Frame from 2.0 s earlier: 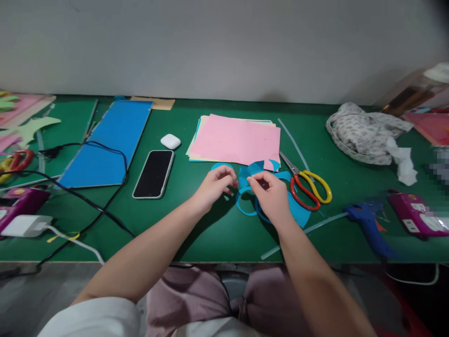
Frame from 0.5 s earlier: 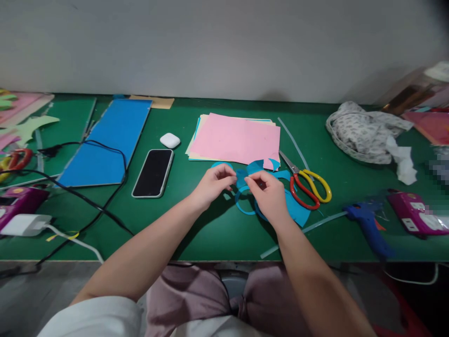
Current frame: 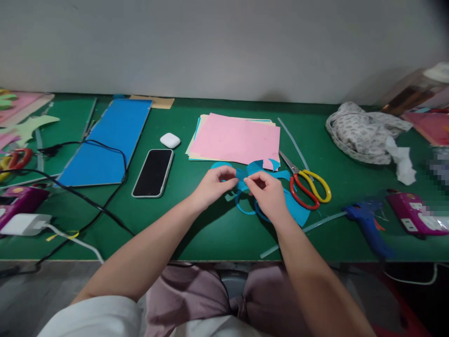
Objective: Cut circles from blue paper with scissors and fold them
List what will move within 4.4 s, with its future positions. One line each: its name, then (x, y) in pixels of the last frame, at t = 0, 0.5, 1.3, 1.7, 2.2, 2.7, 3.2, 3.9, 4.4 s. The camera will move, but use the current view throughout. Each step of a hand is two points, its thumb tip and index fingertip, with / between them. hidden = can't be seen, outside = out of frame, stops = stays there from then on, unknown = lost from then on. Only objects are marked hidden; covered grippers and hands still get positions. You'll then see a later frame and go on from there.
left hand: (241, 181)/(238, 179) (240, 181)/(233, 181) (240, 178)/(241, 174) (244, 182)/(246, 172) (242, 178)/(242, 171) (243, 181)/(244, 174) (242, 180)/(245, 172) (242, 181)/(247, 175) (240, 177)/(243, 175)
right hand: (245, 178)/(247, 185) (244, 182)/(241, 176) (245, 182)/(242, 182) (245, 178)/(246, 182) (249, 176)/(248, 177) stops

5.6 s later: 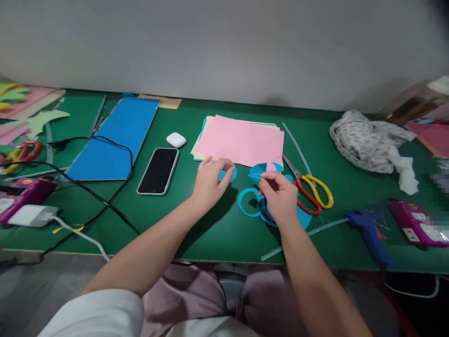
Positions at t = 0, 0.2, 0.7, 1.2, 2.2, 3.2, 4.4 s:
left hand: (232, 169)/(232, 171) (207, 161)/(202, 169) (200, 154)/(194, 167) (209, 155)/(207, 162) (136, 198)/(142, 187) (128, 171)/(113, 151) (226, 170)/(229, 161)

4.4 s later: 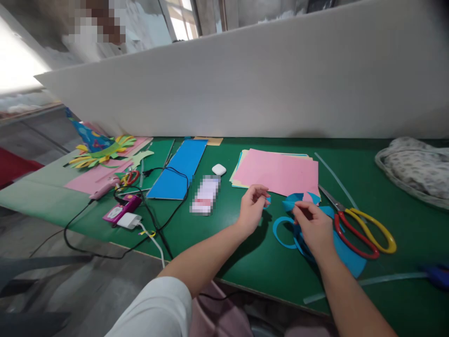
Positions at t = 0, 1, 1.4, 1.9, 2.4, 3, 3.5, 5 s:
folded blue paper circle: (290, 204) (286, 206) (284, 206) (284, 206) (284, 206) (283, 205) (283, 206) (285, 212)
left hand: (263, 197)/(266, 189) (269, 200)/(274, 202) (272, 202)/(276, 203) (276, 204)/(278, 205) (277, 204)/(278, 205) (274, 201)/(276, 201) (276, 203)/(276, 205) (277, 213)/(285, 211)

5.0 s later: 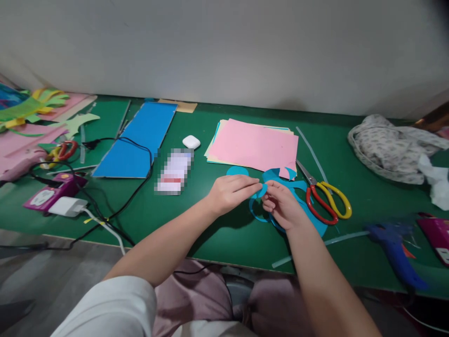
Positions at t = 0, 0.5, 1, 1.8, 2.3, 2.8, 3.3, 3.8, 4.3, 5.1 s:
folded blue paper circle: (262, 190) (260, 186) (256, 177) (259, 181) (259, 182) (258, 183) (258, 183) (257, 183) (255, 187) (256, 188)
left hand: (253, 191)/(262, 189) (252, 183)/(258, 183) (255, 180)/(253, 178) (258, 186)/(258, 182) (257, 185)/(258, 182) (257, 185)/(257, 183) (257, 186)/(256, 185) stops
right hand: (263, 186)/(267, 189) (265, 182)/(265, 190) (268, 180)/(265, 179) (264, 182)/(262, 186) (263, 183)/(260, 186) (263, 184)/(260, 187) (263, 184)/(260, 187) (260, 185)/(261, 177) (260, 184)/(260, 188) (258, 184)/(258, 187)

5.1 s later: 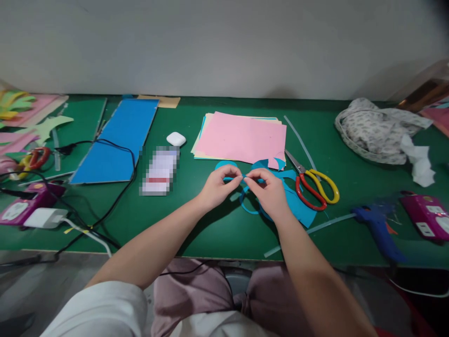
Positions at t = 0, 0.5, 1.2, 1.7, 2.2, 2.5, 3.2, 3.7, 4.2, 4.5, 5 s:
folded blue paper circle: (243, 182) (246, 180) (240, 173) (240, 179) (249, 174) (247, 173) (247, 174) (242, 172) (240, 176) stops
right hand: (245, 178)/(246, 180) (249, 174)/(247, 176) (247, 179)/(242, 173) (247, 180)/(244, 181) (252, 174)/(253, 173) (249, 175)/(250, 175) (249, 175)/(249, 176) (243, 177)/(244, 177) (247, 177)/(248, 179) stops

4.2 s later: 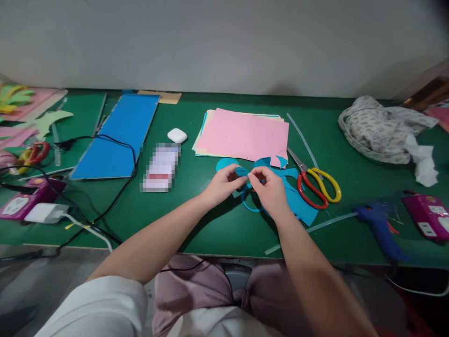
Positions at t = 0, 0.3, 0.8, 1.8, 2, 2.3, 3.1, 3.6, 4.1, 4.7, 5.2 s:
left hand: (250, 178)/(245, 176) (247, 176)/(244, 172) (249, 178)/(244, 176) (248, 175)/(241, 175) (248, 174)/(241, 174) (248, 175)/(241, 174) (249, 178)/(243, 178) (241, 166)/(244, 166) (244, 176)/(245, 175) (244, 175)/(242, 176) (245, 176)/(241, 177)
right hand: (249, 174)/(250, 177) (248, 175)/(248, 178) (249, 177)/(250, 179) (245, 178)/(246, 184) (245, 179)/(245, 183) (245, 179)/(245, 184) (248, 177)/(249, 179) (255, 171)/(255, 173) (252, 174)/(250, 176) (248, 175)/(243, 169) (244, 179)/(238, 171)

